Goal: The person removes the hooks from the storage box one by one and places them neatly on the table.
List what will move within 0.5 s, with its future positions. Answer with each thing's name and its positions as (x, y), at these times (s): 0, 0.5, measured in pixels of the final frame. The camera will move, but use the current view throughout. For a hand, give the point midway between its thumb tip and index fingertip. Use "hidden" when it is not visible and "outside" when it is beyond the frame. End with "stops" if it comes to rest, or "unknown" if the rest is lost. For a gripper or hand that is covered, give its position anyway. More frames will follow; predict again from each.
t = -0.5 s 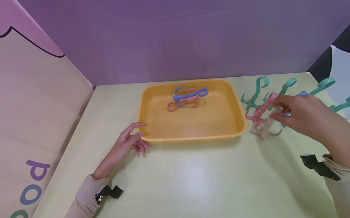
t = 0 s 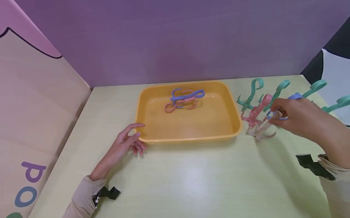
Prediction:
right hand: (274, 118) (265, 114)

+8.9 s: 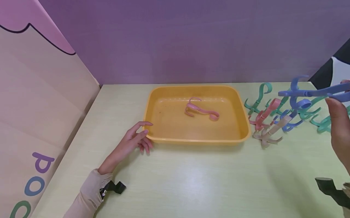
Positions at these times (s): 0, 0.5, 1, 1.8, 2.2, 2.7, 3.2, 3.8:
blue plastic hook: hidden hidden (326, 121) (318, 134) (318, 135) (315, 134) stops

